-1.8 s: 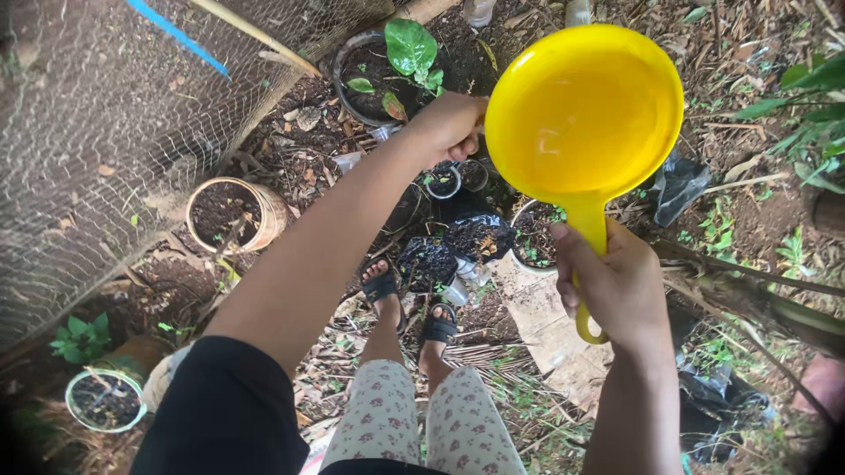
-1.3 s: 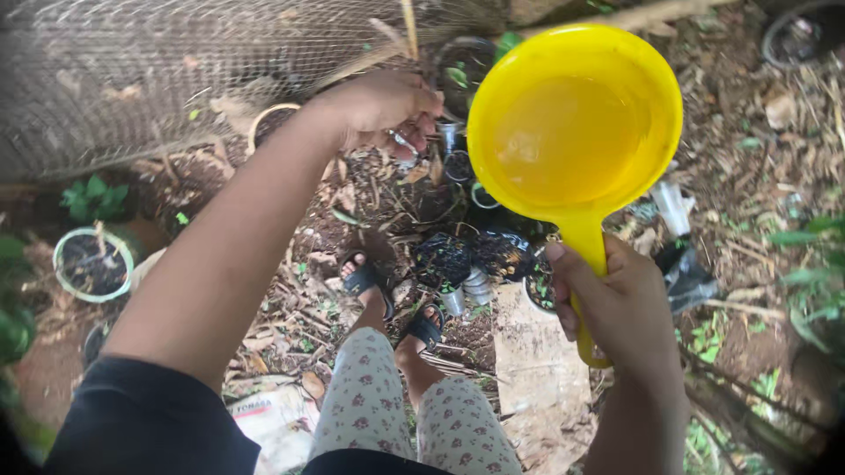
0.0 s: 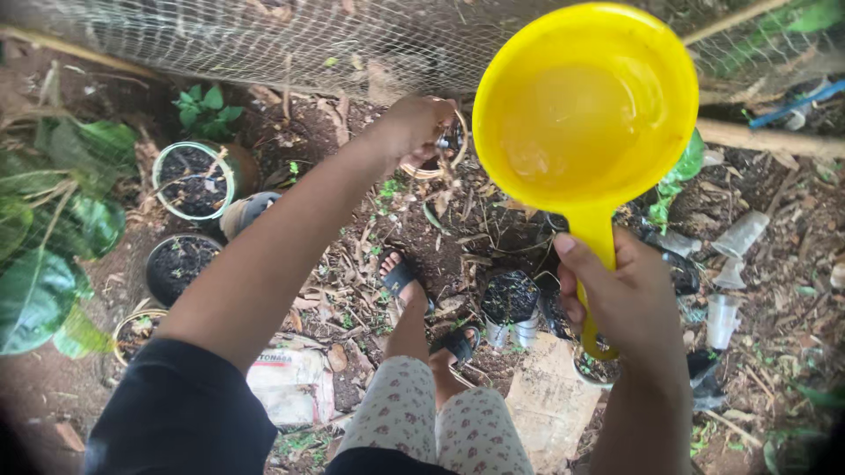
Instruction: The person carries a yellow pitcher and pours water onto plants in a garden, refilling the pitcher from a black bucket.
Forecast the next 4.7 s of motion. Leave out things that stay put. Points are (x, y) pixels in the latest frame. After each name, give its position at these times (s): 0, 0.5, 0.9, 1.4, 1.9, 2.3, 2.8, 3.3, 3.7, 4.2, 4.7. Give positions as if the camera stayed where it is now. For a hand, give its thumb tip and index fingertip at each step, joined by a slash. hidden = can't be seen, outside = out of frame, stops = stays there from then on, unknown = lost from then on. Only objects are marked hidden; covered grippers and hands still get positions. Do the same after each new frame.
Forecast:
yellow plastic pitcher: (585, 113) (371, 211) (131, 261) outside hidden hidden hidden hidden outside outside outside
left hand: (450, 108)/(450, 128) (273, 181)/(275, 198) (149, 240)/(172, 235) outside outside outside outside outside outside (27, 258)/(22, 222) (29, 243)/outside
right hand: (564, 241)/(568, 259) (430, 339)/(437, 342) (276, 383)/(296, 375) (73, 359)/(93, 322) outside unknown

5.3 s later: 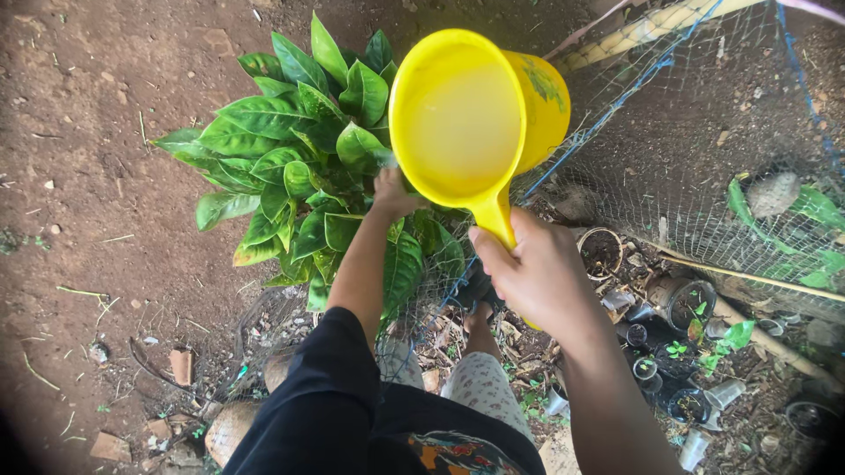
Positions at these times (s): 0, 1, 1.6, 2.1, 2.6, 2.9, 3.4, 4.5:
yellow plastic pitcher: (475, 121) (484, 116) (491, 116) (500, 112) (508, 108) (508, 111) (652, 283) (719, 288)
left hand: (428, 207)/(395, 154) (440, 225)/(415, 175) (442, 225)/(415, 173) (442, 226)/(416, 174) (441, 227)/(413, 174) (442, 213)/(413, 155) (488, 191)/(498, 158) (555, 199)/(555, 221)
right hand: (474, 234)/(482, 236) (474, 230)/(489, 226) (474, 231)/(492, 229) (476, 230)/(498, 232) (477, 226)/(498, 230) (490, 229)/(500, 233) (698, 430)/(663, 393) (664, 378)/(681, 373)

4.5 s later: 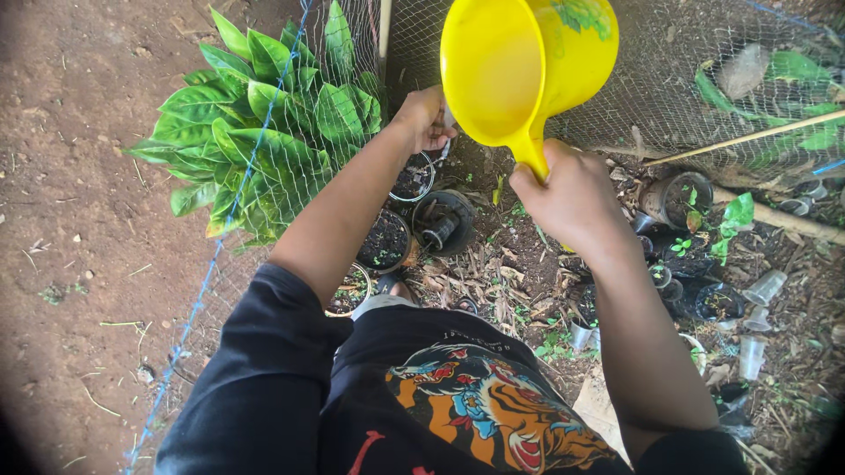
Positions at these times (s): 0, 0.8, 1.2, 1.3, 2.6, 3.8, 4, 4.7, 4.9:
yellow plastic pitcher: (526, 66) (516, 60) (522, 72) (520, 76) (389, 243) (522, 191) (499, 197) (538, 217) (557, 206)
small plastic cup of soil: (440, 230) (440, 230) (440, 230) (440, 230) hidden hidden hidden (454, 236) (471, 214)
left hand: (444, 90)/(452, 110) (440, 102)/(438, 103) (443, 104)/(449, 102) (440, 107)/(448, 103) (344, 225)/(354, 229) (467, 205)/(468, 198) (444, 220)/(441, 216) (444, 230)/(447, 226) (457, 208)/(460, 204)
right hand: (519, 168)/(541, 166) (502, 151)/(522, 148) (510, 161)/(530, 156) (517, 167)/(530, 169) (436, 308)/(447, 292) (536, 255)/(538, 262) (510, 249)/(510, 255) (525, 260)/(523, 261) (540, 251)/(536, 253)

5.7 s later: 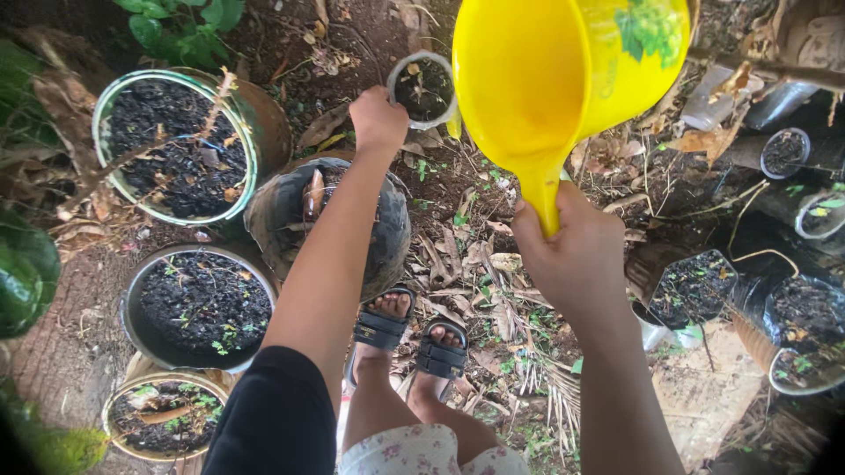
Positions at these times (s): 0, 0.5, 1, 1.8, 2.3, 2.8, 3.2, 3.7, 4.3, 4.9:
yellow plastic pitcher: (557, 71) (571, 70) (601, 50) hidden hidden hidden hidden hidden hidden outside
left hand: (395, 104)/(390, 102) (448, 36)/(450, 38) (446, 35)/(444, 41) (603, 118)/(619, 141) unknown
right hand: (522, 205)/(534, 194) (530, 196)/(551, 194) (554, 196)/(567, 185) outside unknown

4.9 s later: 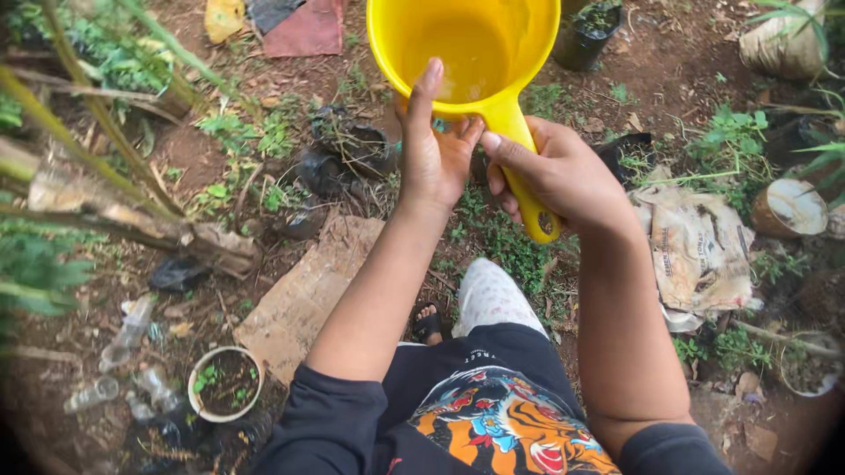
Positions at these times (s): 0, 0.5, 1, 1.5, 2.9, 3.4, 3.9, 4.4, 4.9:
yellow plastic pitcher: (463, 46) outside outside outside outside outside outside outside outside
left hand: (431, 74)/(421, 58) outside outside outside outside outside outside outside outside
right hand: (487, 140)/(489, 154) outside outside outside outside outside outside outside outside

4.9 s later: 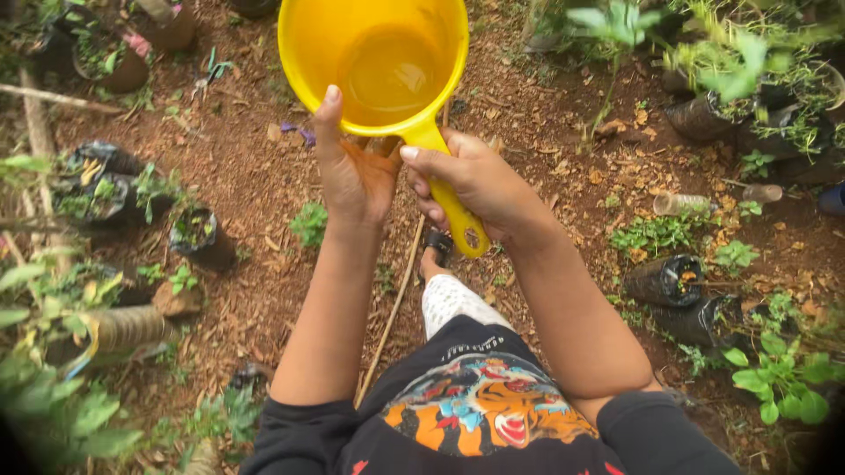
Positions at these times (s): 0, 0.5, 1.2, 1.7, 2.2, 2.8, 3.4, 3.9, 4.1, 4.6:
yellow plastic pitcher: (374, 55) outside outside outside outside outside outside outside outside outside
left hand: (325, 99)/(353, 76) outside outside outside outside outside outside outside outside outside
right hand: (409, 152)/(411, 157) outside outside outside outside outside outside outside outside outside

